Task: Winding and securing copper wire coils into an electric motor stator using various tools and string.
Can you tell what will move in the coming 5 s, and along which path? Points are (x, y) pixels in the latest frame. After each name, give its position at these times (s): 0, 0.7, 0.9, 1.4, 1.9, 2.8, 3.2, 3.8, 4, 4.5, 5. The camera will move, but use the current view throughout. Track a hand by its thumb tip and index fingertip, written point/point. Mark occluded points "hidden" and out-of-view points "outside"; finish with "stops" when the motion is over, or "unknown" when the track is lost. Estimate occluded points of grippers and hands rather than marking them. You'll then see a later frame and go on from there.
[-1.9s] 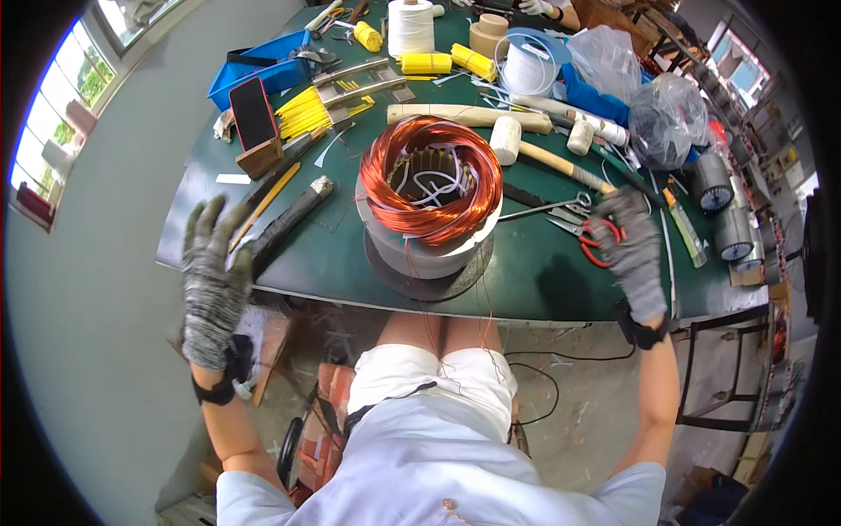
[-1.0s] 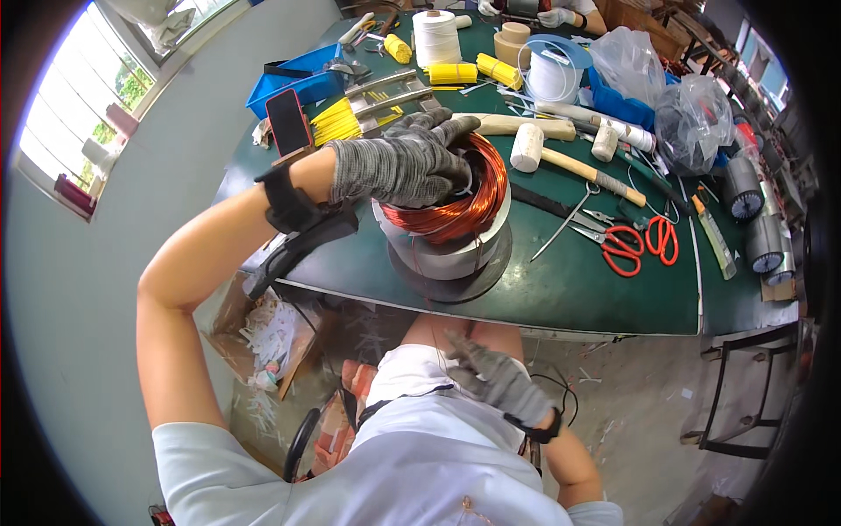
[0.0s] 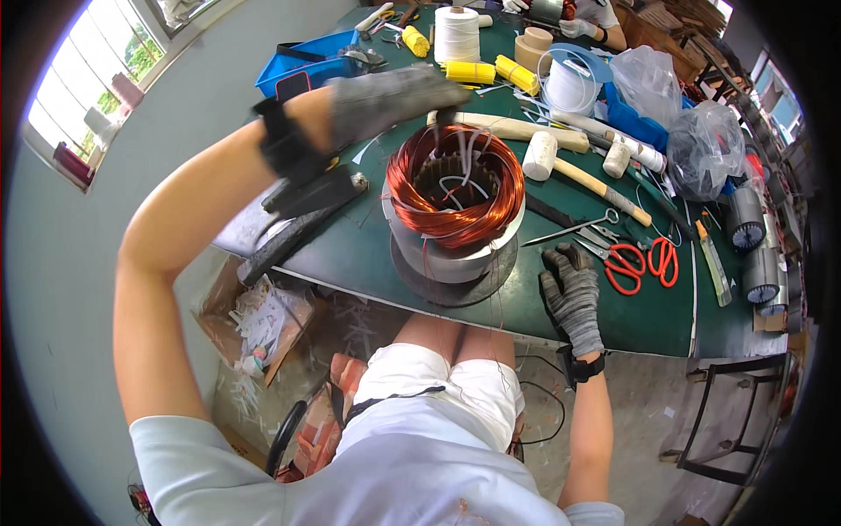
motor stator with copper coils: (455, 200) (455, 200) (455, 200) (453, 199) (451, 213) (462, 215) (467, 229) (487, 240) (498, 233) (465, 209) (456, 209)
left hand: (436, 124)/(479, 102) (423, 133)/(444, 141) (430, 141)/(432, 141) (428, 133)/(431, 140) (410, 222)/(428, 206) (450, 158)/(453, 146) (469, 134)/(472, 115) (488, 142)/(486, 126) (507, 107)/(496, 90) (474, 114)/(483, 111) (457, 133)/(469, 117)
right hand: (548, 279)/(552, 256) (549, 276)/(552, 258) (546, 280)/(549, 265) (581, 291)/(575, 261) (544, 176)/(530, 154) (522, 146)/(513, 119) (523, 167)/(526, 146) (509, 174)/(515, 153) (509, 169)/(515, 147) (528, 150)/(516, 128) (483, 141)/(491, 130)

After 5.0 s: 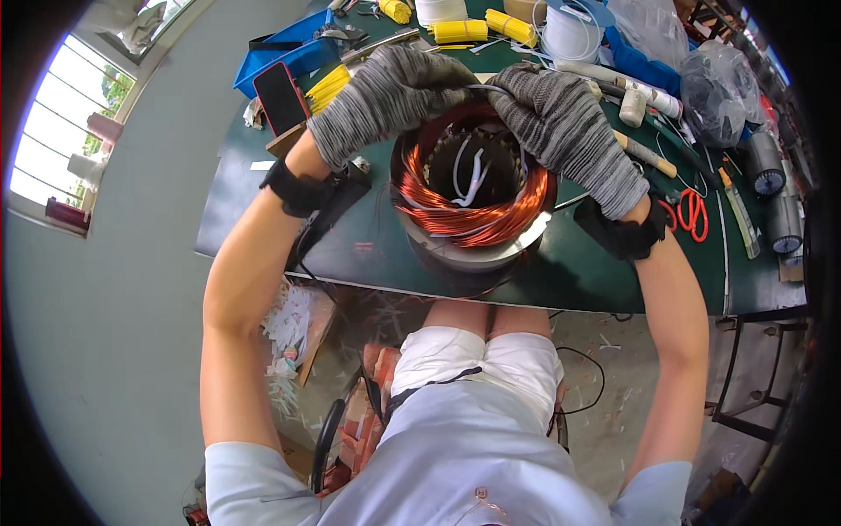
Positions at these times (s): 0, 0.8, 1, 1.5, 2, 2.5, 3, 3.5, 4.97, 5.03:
motor stator with copper coils: (473, 187) (474, 184) (477, 182) (480, 194) (502, 198) (488, 198) (473, 183) (467, 178) (475, 190) (475, 185)
left hand: (460, 99)/(471, 80) (480, 97)/(493, 82) (442, 105)/(465, 90) (436, 133)/(459, 121) (472, 119)/(474, 100) (471, 146)/(475, 122) (442, 106)/(457, 81) (453, 106)/(463, 89) (498, 174)/(506, 151) (501, 156)/(508, 130)
right hand: (492, 105)/(498, 92) (513, 96)/(500, 93) (519, 99)/(503, 97) (539, 98)/(522, 92) (578, 129)/(559, 95) (559, 110)/(540, 90) (494, 90)/(498, 76) (486, 103)/(502, 93) (507, 104)/(483, 79) (508, 105)/(488, 84)

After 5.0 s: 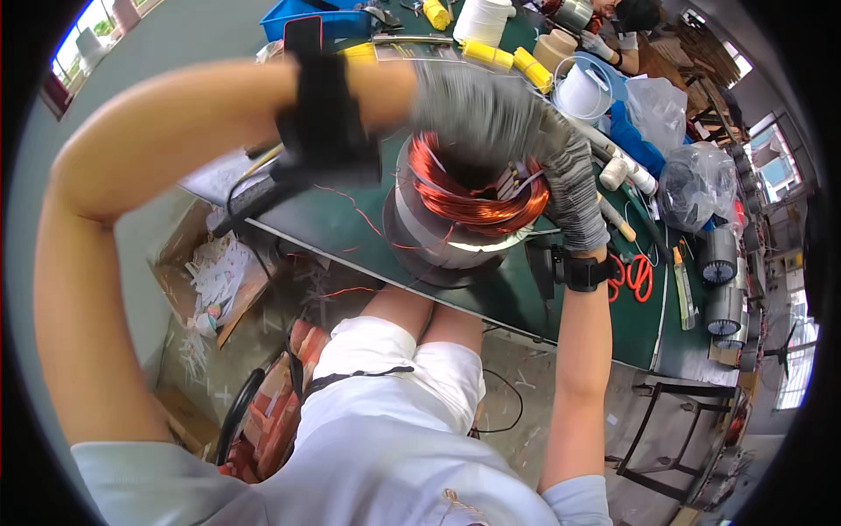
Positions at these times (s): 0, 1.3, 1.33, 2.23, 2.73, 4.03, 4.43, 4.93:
motor stator with copper coils: (470, 187) (494, 207) (496, 208) (490, 204) (472, 182) (480, 167) (483, 164) (484, 178)
left hand: (506, 168)/(517, 149) (510, 112)/(502, 113) (513, 111)/(506, 112) (507, 90)/(504, 83) (474, 97)/(485, 87) (522, 234)/(530, 209) (506, 224)/(506, 223) (462, 215)/(476, 206)
right hand: (524, 128)/(512, 104) (558, 171)/(550, 131) (562, 173)/(555, 134) (558, 140)/(547, 115) (522, 115)/(530, 109) (542, 233)/(541, 198) (572, 208)/(560, 180) (587, 207)/(582, 185)

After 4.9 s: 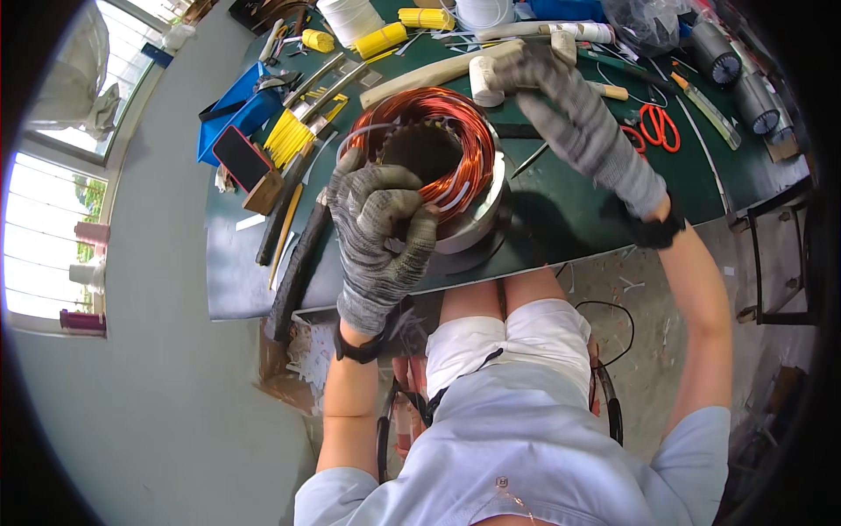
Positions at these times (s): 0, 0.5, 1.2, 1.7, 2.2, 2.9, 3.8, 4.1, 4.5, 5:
motor stator with copper coils: (426, 164) (423, 163) (416, 164) (436, 180) (424, 170) (429, 176) stops
green table mat: (578, 224) (578, 224) (578, 224) (578, 224) (578, 224) (578, 224) (652, 187) (648, 177) (635, 166) (564, 235)
left hand: (425, 211)/(423, 201) (473, 224)/(441, 196) (449, 226)/(430, 188) (420, 230)/(404, 186) (454, 222)/(463, 201) (329, 386)/(334, 371) (590, 206)/(584, 187) (582, 188)/(574, 178) (592, 213)/(593, 193) (607, 346)/(632, 327)
right hand: (532, 117)/(506, 104) (489, 213)/(476, 184) (462, 176)/(444, 167) (474, 173)/(434, 146) (423, 151)/(395, 137) (706, 153)/(703, 145) (686, 240)/(683, 237) (697, 231)/(700, 226) (684, 185)/(681, 174) (614, 346)/(611, 344)

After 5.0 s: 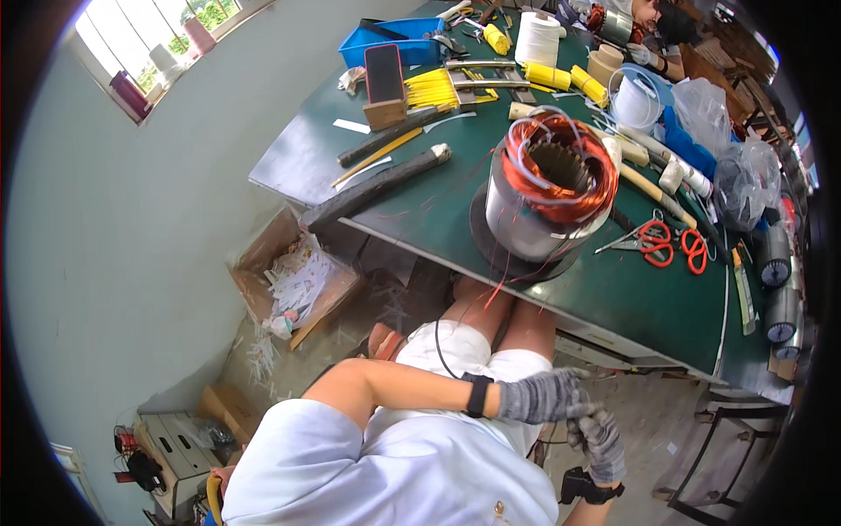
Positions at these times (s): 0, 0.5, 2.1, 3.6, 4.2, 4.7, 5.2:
long white cord: hidden hidden hidden (635, 26) (642, 9) (613, 31) outside
left hand: (576, 413)/(606, 405) (294, 136)/(296, 136) (394, 116)/(396, 113) outside/(561, 2) outside/(609, 9) outside (170, 61)/(180, 50)
right hand: (582, 415)/(577, 415) (599, 218)/(600, 181) (712, 238)/(710, 239) (735, 59)/(726, 57) (679, 10)/(670, 13) (669, 35)/(666, 22) (778, 105)/(773, 99)

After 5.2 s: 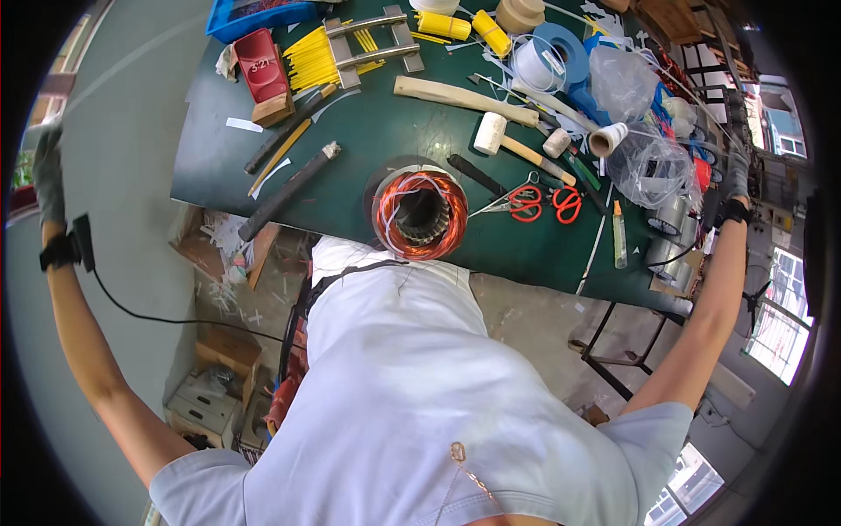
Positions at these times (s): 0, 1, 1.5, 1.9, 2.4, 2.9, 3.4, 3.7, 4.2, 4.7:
red-handled scissors: (564, 203) (564, 203) (564, 203) (564, 203) (564, 203) (553, 203) (566, 244) (583, 234) (580, 218) (611, 235)
long white cord: (145, 50) (516, 460) (497, 243) (531, 63) (557, 96) (545, 159) (577, 188) (572, 188) (568, 176) (525, 165)
left hand: (50, 153)/(52, 134) (141, 358)/(134, 343) (465, 138)/(489, 100) (346, 47)/(355, 33) (570, 123)/(558, 123) (548, 163)/(540, 173) (574, 196)/(565, 195) (565, 207)/(560, 205) (560, 178)/(554, 175) (525, 199)/(531, 186)
right hand: (730, 128)/(729, 116) (693, 327)/(699, 324) (583, 133)/(579, 104) (628, 110)/(626, 90) (568, 101)/(570, 81) (548, 207)/(567, 206) (575, 238)/(548, 226) (589, 229)/(562, 222) (577, 213)/(587, 204) (558, 200)/(555, 187)

